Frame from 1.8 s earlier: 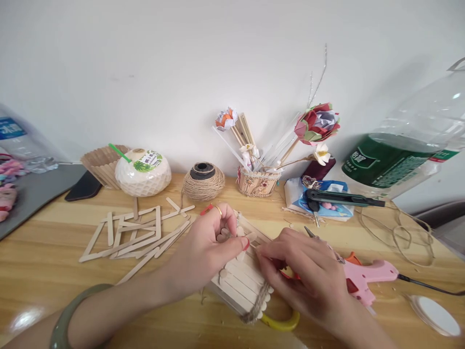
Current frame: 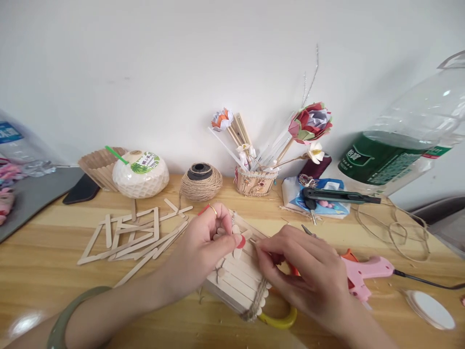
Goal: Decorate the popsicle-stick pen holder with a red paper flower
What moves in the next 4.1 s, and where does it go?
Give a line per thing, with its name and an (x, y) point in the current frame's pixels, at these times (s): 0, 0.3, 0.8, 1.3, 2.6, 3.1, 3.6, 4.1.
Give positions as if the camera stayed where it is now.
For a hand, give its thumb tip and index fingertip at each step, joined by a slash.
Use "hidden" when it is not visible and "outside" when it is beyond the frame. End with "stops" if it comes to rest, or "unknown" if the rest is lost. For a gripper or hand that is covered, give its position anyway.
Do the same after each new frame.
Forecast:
popsicle-stick pen holder: (238, 269) (237, 269) (236, 268) (236, 268) (243, 274) (241, 272) (241, 271) (236, 298)
short piece of twine: (252, 241) (251, 242) (253, 242) (253, 239) (252, 245) (252, 247) (253, 244) (252, 266)
left hand: (242, 232)/(223, 233) (241, 235)/(224, 235) (239, 231)/(222, 232) (239, 232)/(222, 233) (246, 240)/(229, 240) (244, 239)/(229, 237) (243, 237)/(227, 236) (245, 260)/(234, 245)
right hand: (265, 245)/(261, 260) (262, 243)/(257, 257) (262, 243)/(259, 258) (264, 242)/(261, 256) (261, 246)/(258, 258) (262, 250)/(255, 264) (263, 243)/(257, 247) (260, 257)/(258, 272)

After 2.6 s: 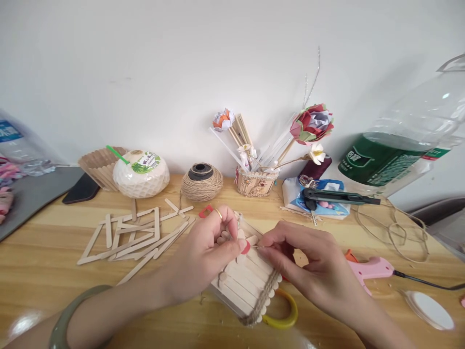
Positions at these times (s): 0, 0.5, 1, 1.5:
popsicle-stick pen holder: (246, 274) (244, 273) (243, 272) (239, 299)
short piece of twine: (254, 245) (254, 247) (256, 244) (255, 267)
left hand: (248, 240)/(231, 240) (246, 239)/(231, 238) (245, 237)/(229, 237) (248, 260)/(237, 245)
right hand: (263, 247)/(260, 258) (264, 251)/(258, 264) (265, 243)/(260, 248) (263, 257)/(261, 272)

